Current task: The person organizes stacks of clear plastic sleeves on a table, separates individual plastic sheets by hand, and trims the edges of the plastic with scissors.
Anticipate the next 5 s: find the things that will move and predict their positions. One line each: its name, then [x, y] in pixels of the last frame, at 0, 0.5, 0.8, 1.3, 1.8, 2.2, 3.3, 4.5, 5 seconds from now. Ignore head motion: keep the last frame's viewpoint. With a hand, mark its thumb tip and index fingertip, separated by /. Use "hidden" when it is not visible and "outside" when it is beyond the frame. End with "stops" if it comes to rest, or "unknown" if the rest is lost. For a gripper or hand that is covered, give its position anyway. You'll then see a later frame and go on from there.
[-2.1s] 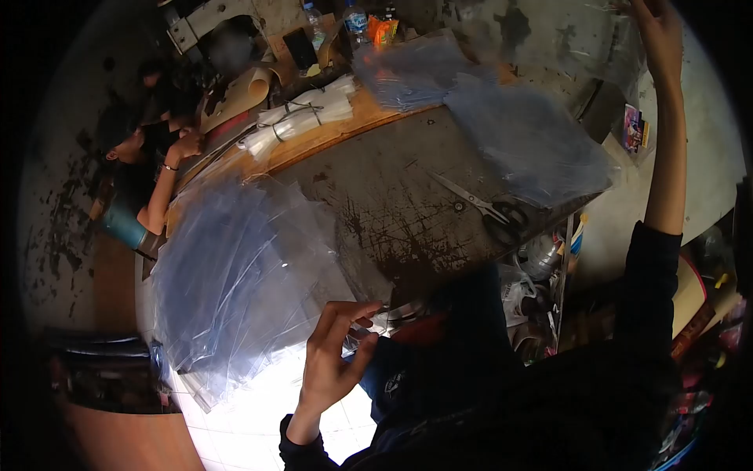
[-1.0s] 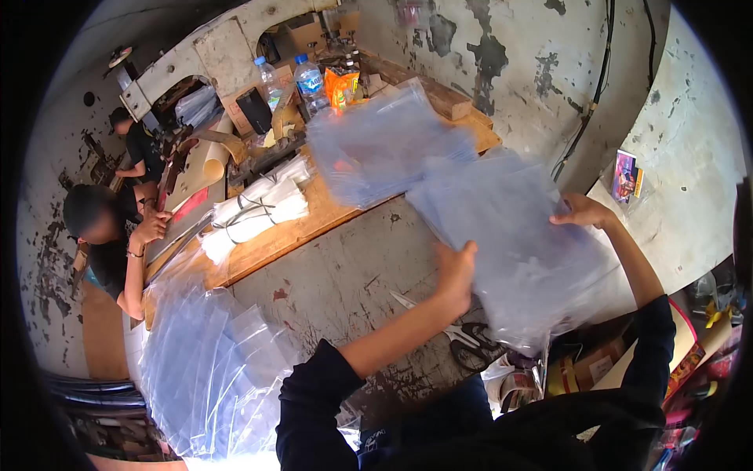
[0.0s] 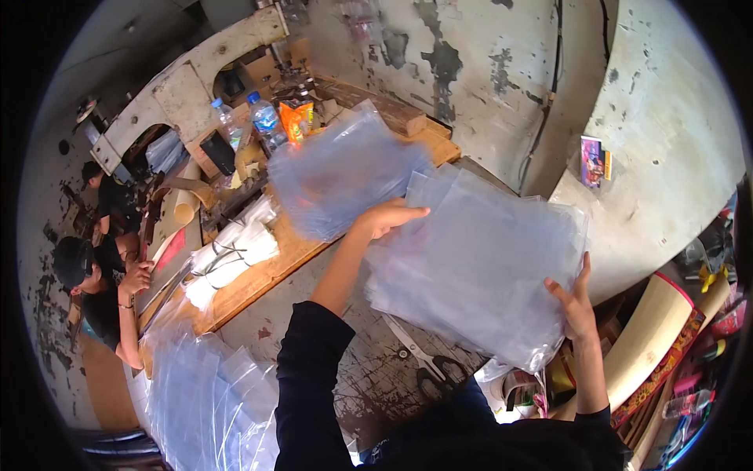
thick stack of clear plastic sleeves: [482, 264] [496, 281] [382, 230] [316, 231] [302, 240] [310, 246] [337, 228] [394, 304] [394, 302]
left hand: [429, 211]/[416, 212] [442, 257]/[420, 220] [289, 253]/[245, 219] [236, 273]/[220, 246] [230, 286]/[212, 263] [234, 281]/[226, 259] [238, 277]/[240, 263] [311, 280]/[320, 284] [317, 318]/[323, 307]
right hand: [549, 280]/[583, 257] [570, 277]/[571, 269] [528, 243]/[526, 192] [468, 232]/[457, 170] [481, 252]/[462, 139] [493, 253]/[481, 150] [452, 210]/[450, 183] [459, 254]/[468, 263] [485, 254]/[471, 252]

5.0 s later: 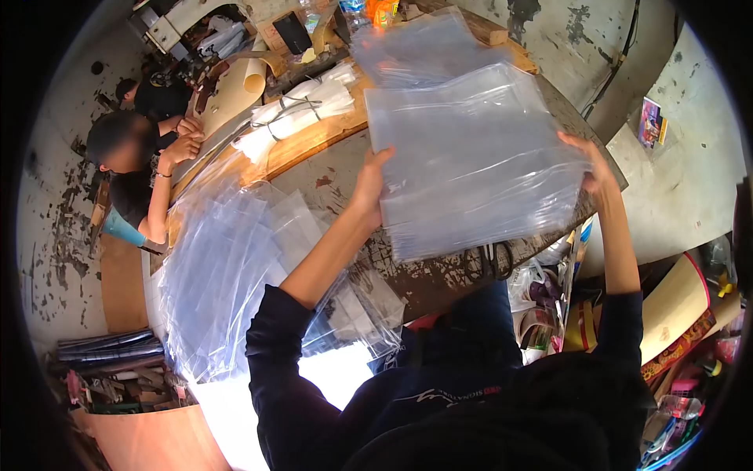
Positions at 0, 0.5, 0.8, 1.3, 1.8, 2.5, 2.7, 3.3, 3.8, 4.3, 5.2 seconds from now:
thick stack of clear plastic sleeves: [473, 162] [462, 163] [462, 163] [464, 164] [460, 164] stops
left hand: [399, 155]/[399, 156] [371, 155]/[374, 155] [371, 220]/[366, 208] [387, 224]/[395, 205] [391, 245]/[392, 221] [392, 238]/[391, 226] [394, 223]/[385, 218] [404, 227]/[396, 220] [389, 245]/[375, 229] [388, 232]/[382, 218] [389, 221]/[393, 217]
right hand: [562, 136]/[545, 140] [437, 240]/[427, 182] [443, 201]/[415, 182] [440, 227]/[427, 203] [453, 198]/[433, 189] [457, 196]/[434, 188] [451, 208]/[440, 197] [450, 209]/[436, 197] [454, 199]/[432, 190] [438, 220]/[438, 203] [446, 233]/[439, 206]

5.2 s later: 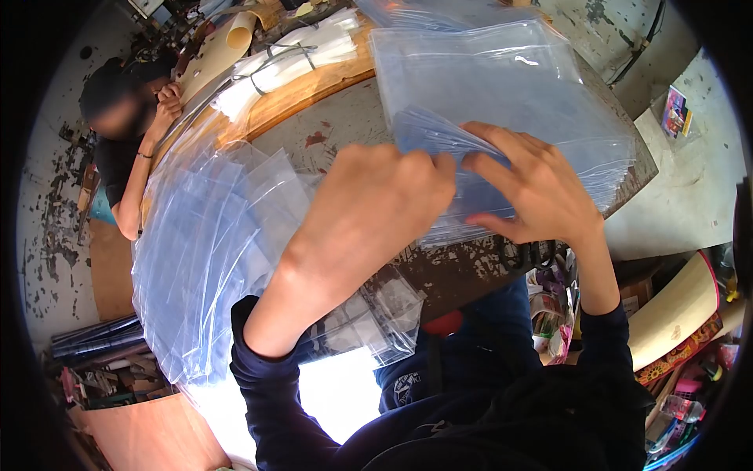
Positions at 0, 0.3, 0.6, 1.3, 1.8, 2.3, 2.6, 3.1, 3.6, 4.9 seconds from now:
thick stack of clear plastic sleeves: [497, 120] [500, 120] [502, 122] [501, 119] [502, 123] [503, 120] [509, 123] [513, 125] [508, 119] [497, 122]
left hand: [412, 185]/[417, 179] [413, 175]/[417, 170] [441, 233]/[436, 205] [411, 164]/[420, 154] [428, 227]/[426, 210] [421, 177]/[433, 168] [442, 247]/[452, 236] [418, 191]/[436, 182] [399, 94]/[377, 113] [400, 113]/[389, 122]
right hand: [483, 207]/[478, 168] [493, 188]/[484, 160] [497, 167]/[464, 157] [493, 183]/[477, 155] [511, 169]/[457, 160] [495, 184]/[459, 149] [515, 174]/[467, 161] [509, 183]/[484, 169] [511, 180]/[487, 132] [574, 73]/[586, 55]

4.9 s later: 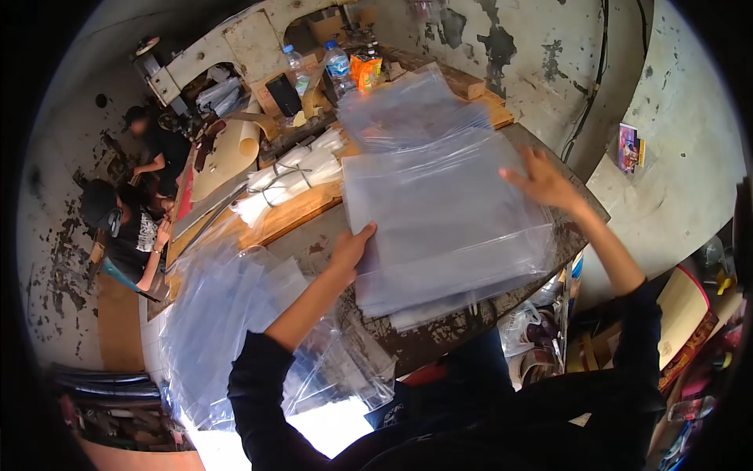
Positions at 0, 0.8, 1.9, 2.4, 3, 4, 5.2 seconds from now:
thick stack of clear plastic sleeves: [447, 224] [449, 222] [426, 141] [407, 64] [410, 105] stops
thin stack of clear plastic sleeves: [453, 311] [453, 311] [453, 311] [453, 311] [453, 311] [465, 243] [523, 189]
left hand: [375, 226]/[369, 231] [362, 227]/[360, 223] [335, 187]/[321, 175] [337, 53]/[341, 62] [345, 106]/[347, 112] [368, 235]/[363, 234] [284, 336]/[297, 323]
right hand: [500, 174]/[517, 146] [519, 167]/[506, 180] [511, 165]/[515, 148] [458, 35]/[467, 37] [452, 79]/[462, 90] [532, 195]/[530, 203] [579, 213]/[578, 202]

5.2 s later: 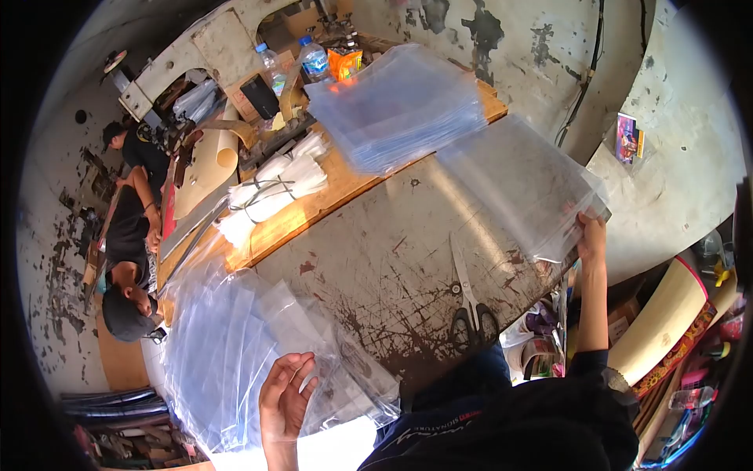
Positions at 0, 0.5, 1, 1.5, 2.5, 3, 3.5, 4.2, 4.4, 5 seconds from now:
black-handled scissors: [466, 292] [466, 292] [472, 294] [490, 284] [497, 286] stops
single clear plastic sleeve: hidden hidden hidden [234, 377] [340, 334] [330, 325] [332, 317] [329, 323] [326, 326] [365, 330]
left hand: [284, 375]/[296, 357] [347, 437]/[322, 408] [238, 400]/[220, 389] [203, 410]/[200, 404] [426, 393]/[388, 367] [424, 356]/[392, 336] [410, 363]/[391, 336] [413, 360]/[403, 338] [418, 363]/[410, 343] [364, 408]/[351, 391]
right hand: [580, 213]/[578, 200] [569, 258]/[571, 244] [481, 326]/[477, 309] [500, 316]/[501, 302] [436, 379]/[437, 360] [425, 343]/[420, 333] [419, 353]/[415, 333] [419, 343]/[411, 332] [416, 342]/[409, 331] [442, 357]/[416, 334]

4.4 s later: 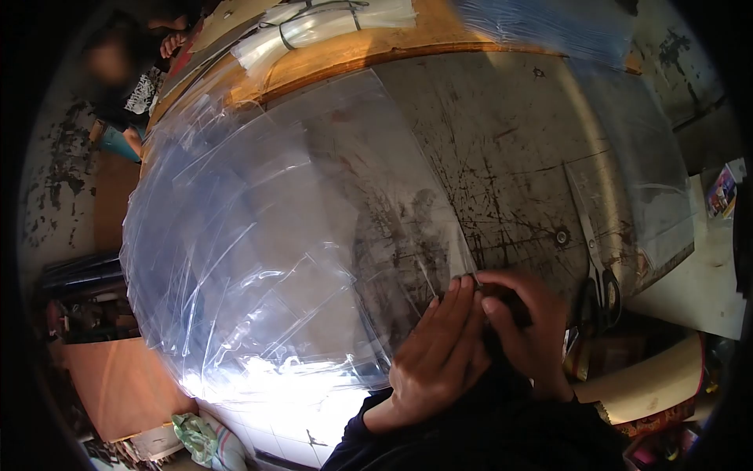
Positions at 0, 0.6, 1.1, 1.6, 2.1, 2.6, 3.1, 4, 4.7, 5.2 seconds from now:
single clear plastic sleeve: [347, 218] [402, 237] [398, 239] [447, 234] [478, 226] stops
single clear plastic sleeve: hidden hidden hidden [277, 269] [269, 299] [289, 300] [310, 291] [321, 276] [405, 300] [410, 321]
left hand: [472, 329]/[475, 295] [361, 369]/[353, 342] [289, 369]/[272, 347] [416, 367]/[417, 342] [408, 399]/[289, 362] [420, 385]/[322, 354] [422, 372]/[363, 355] [430, 372]/[393, 343] [337, 460]/[290, 385] [352, 457]/[295, 379]
right hand: [486, 298]/[485, 276] [509, 333]/[497, 287] [508, 334]/[491, 283] [482, 343]/[499, 280] [401, 385]/[391, 360] [410, 372]/[400, 358] [409, 370]/[405, 360] [413, 351]/[410, 349] [413, 419]/[400, 391] [440, 404]/[415, 386]

